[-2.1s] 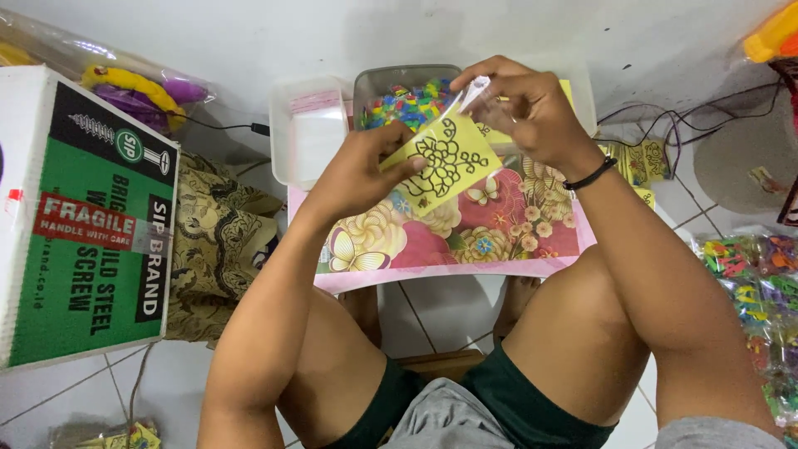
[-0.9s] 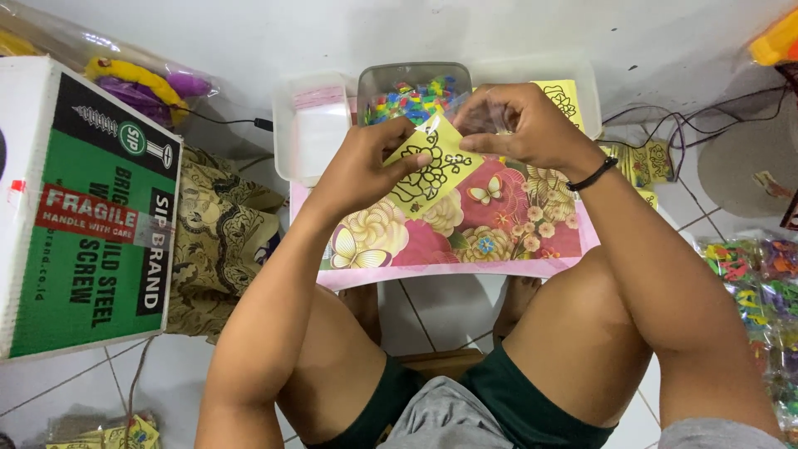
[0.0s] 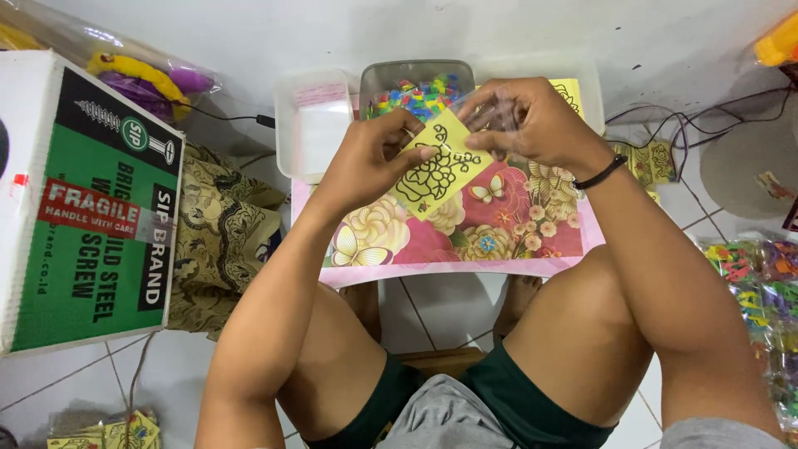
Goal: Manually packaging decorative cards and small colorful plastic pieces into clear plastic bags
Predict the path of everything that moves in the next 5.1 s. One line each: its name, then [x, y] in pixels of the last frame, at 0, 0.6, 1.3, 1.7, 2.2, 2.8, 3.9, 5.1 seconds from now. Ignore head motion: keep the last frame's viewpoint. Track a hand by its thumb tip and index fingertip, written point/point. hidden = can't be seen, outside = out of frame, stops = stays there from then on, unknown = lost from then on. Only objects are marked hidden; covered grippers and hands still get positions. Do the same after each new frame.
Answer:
yellow flower card in clear plastic bag: [440, 160] [439, 115] [390, 95] [386, 107] [383, 114] [384, 120] [393, 122] [424, 142]
small bunch of colorful plastic pieces: hidden hidden hidden hidden hidden hidden [503, 95] [479, 113]
left hand: [431, 153]/[420, 143] [414, 126]/[408, 118] [377, 105]/[373, 101] [373, 116]/[365, 105] [366, 122]/[361, 110] [368, 126]/[361, 102] [385, 126]/[375, 123] [413, 149]/[412, 125]
right hand: [472, 150]/[465, 121] [485, 100]/[489, 72] [492, 69]/[485, 67] [471, 144]/[455, 119] [470, 128]/[454, 106] [468, 129]/[469, 124] [505, 106]/[516, 96] [453, 136]/[456, 117]

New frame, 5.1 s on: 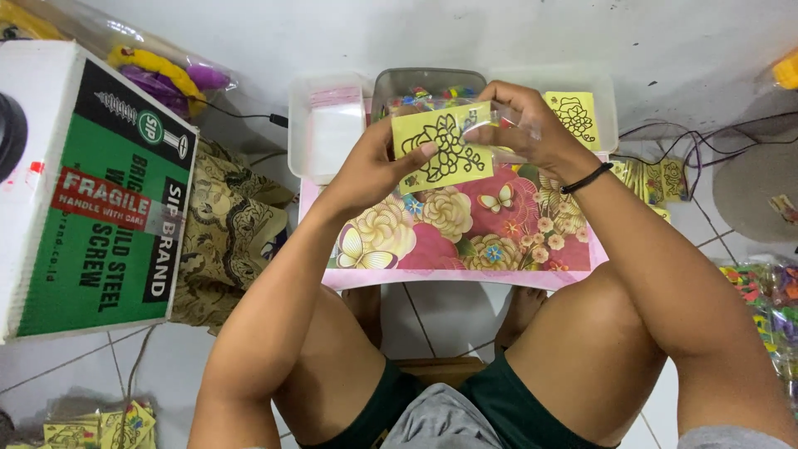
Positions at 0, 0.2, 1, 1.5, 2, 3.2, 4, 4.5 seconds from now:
yellow flower card in clear plastic bag: [443, 146] [447, 149] [438, 152] [437, 149] [451, 146] [388, 108] [394, 121] [395, 123]
small bunch of colorful plastic pieces: [499, 120] [496, 122] [460, 138] [452, 140] [456, 131] [374, 94] [383, 106] [385, 108]
left hand: [431, 152]/[431, 129] [435, 152]/[434, 132] [421, 155]/[427, 140] [423, 151]/[425, 137] [431, 141]/[437, 141] [375, 104]/[376, 106] [383, 117]/[380, 118] [386, 121]/[382, 115]
right hand: [471, 142]/[475, 123] [464, 137]/[465, 123] [438, 137]/[459, 133] [475, 145]/[470, 143] [473, 130]/[481, 146] [435, 190]/[416, 170] [433, 175]/[412, 165] [429, 174]/[414, 163]

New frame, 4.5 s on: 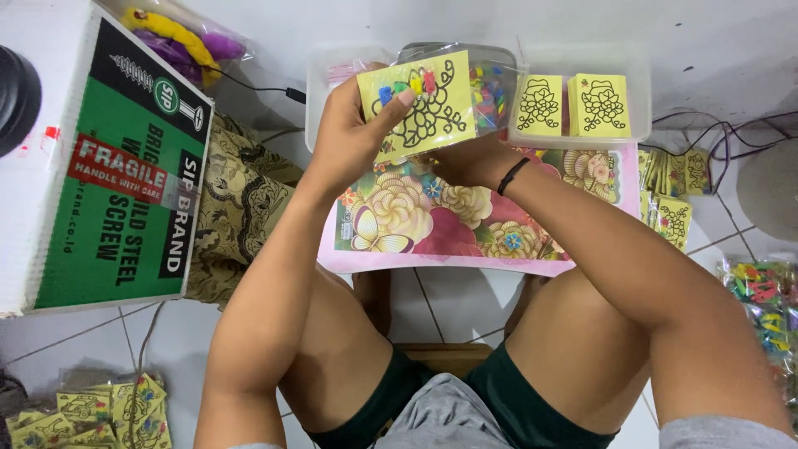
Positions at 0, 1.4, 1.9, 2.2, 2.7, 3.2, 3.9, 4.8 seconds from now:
yellow flower card in clear plastic bag: [418, 105] [426, 101] [467, 120] [466, 119] [462, 117] [454, 101] [457, 83] [483, 142]
small bunch of colorful plastic pieces: [408, 87] [411, 84] [453, 102] [452, 104] [448, 102] [439, 88] [439, 79] [476, 164]
left hand: [409, 101]/[404, 96] [407, 95]/[411, 98] [448, 113]/[452, 111] [454, 132]/[451, 112] [452, 130]/[449, 107] [442, 116]/[437, 98] [445, 103]/[440, 95] [444, 104]/[426, 58]
right hand: [444, 160]/[429, 149] [563, 73]/[561, 65] [509, 114]/[508, 104] [512, 117]/[510, 103] [515, 124]/[515, 109] [562, 61]/[538, 57] [536, 74]/[539, 90] [517, 114]/[518, 106]

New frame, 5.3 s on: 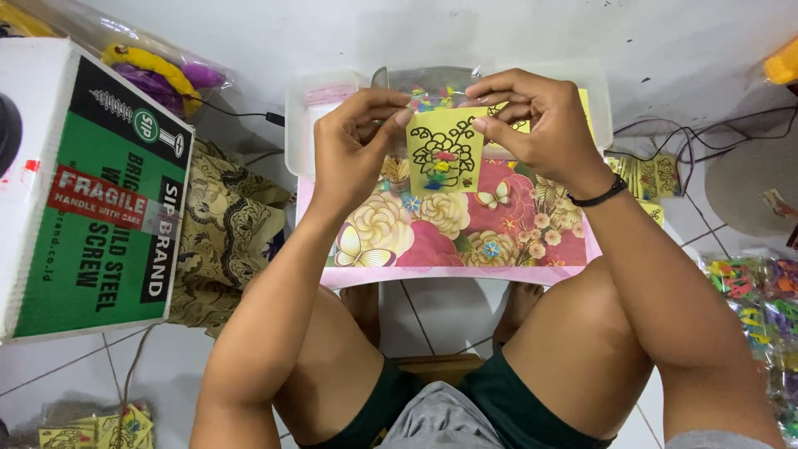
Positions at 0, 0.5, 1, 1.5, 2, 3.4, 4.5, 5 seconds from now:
yellow flower card in clear plastic bag: [445, 150] [437, 132] [447, 140] [450, 124] [434, 137] [459, 114] [555, 103] [698, 153]
small bunch of colorful plastic pieces: [439, 170] [435, 142] [442, 156] hidden hidden hidden [550, 121] [688, 159]
left hand: [407, 118]/[407, 105] [399, 116]/[402, 107] [406, 109]/[401, 109] [448, 150]/[444, 117] [408, 137]/[416, 100] [440, 153]/[439, 105] [458, 159]/[454, 128] [471, 192]/[486, 151]
right hand: [481, 129]/[473, 95] [480, 118]/[474, 103] [486, 113]/[487, 116] [461, 133]/[448, 126] [487, 112]/[485, 110] [486, 126]/[489, 122] [587, 98]/[598, 87] [733, 141]/[772, 128]

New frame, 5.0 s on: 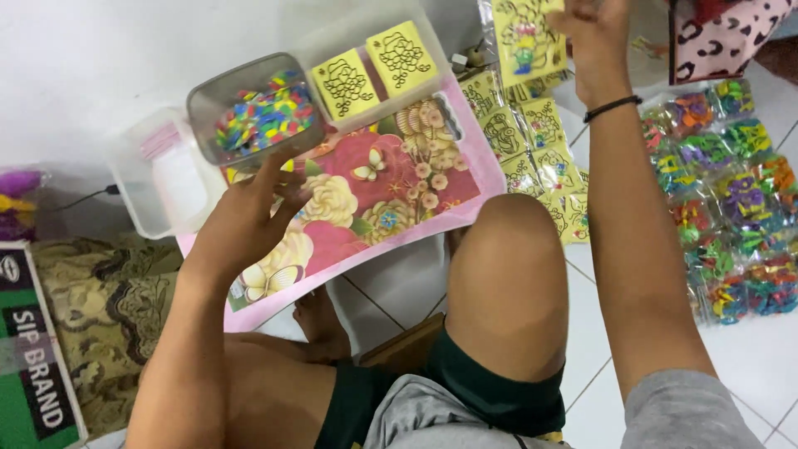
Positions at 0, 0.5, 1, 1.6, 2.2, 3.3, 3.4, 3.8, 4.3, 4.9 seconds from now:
yellow flower card in clear plastic bag: [529, 37] [558, 136] [541, 118] [535, 85] hidden hidden hidden hidden hidden hidden
small bunch of colorful plastic pieces: [524, 47] [555, 143] hidden hidden hidden hidden hidden hidden hidden hidden
empty clear plastic bag: hidden hidden hidden hidden [187, 174] [187, 174] [183, 179] [114, 165] [179, 133] [215, 126]
left hand: [302, 198]/[298, 149] [326, 200]/[321, 169] [329, 203]/[332, 178] [319, 205]/[319, 190] [275, 240]/[271, 214] [275, 263]/[269, 263] [278, 265]/[271, 264] [242, 227]/[237, 209] [175, 174]/[119, 124] [154, 139]/[135, 120]
right hand: [551, 12]/outside [577, 139]/[573, 121] [555, 120]/[549, 112] [552, 87]/[550, 65] [321, 69]/[300, 71] [209, 181]/[206, 188] [202, 182]/[196, 186] [124, 147]/[121, 144] [238, 120]/[231, 122] [290, 112]/[259, 108]

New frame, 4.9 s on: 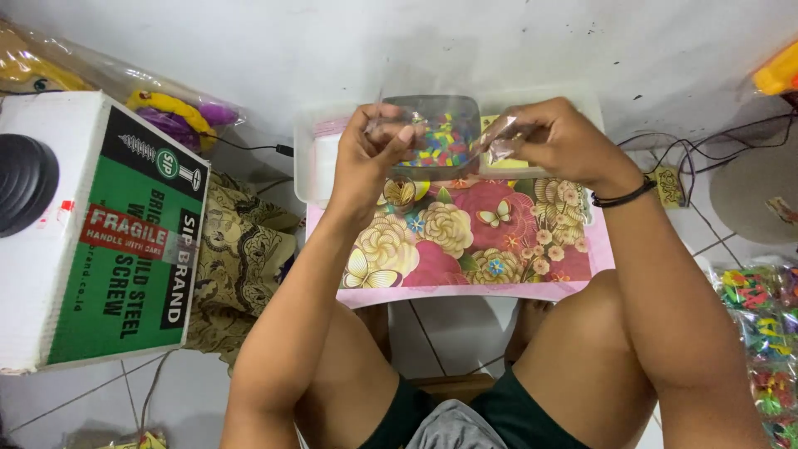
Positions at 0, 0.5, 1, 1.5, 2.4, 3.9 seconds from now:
left hand: [409, 130]/[397, 110] [439, 180]/[426, 124] [431, 160]/[414, 115] [433, 153]/[435, 159] [433, 154]/[421, 169] [431, 162]/[424, 170]
right hand: [507, 151]/[487, 139] [502, 181]/[457, 167] [478, 146]/[470, 138] [482, 127]/[478, 131] [521, 154]/[521, 147] [572, 153]/[566, 142]

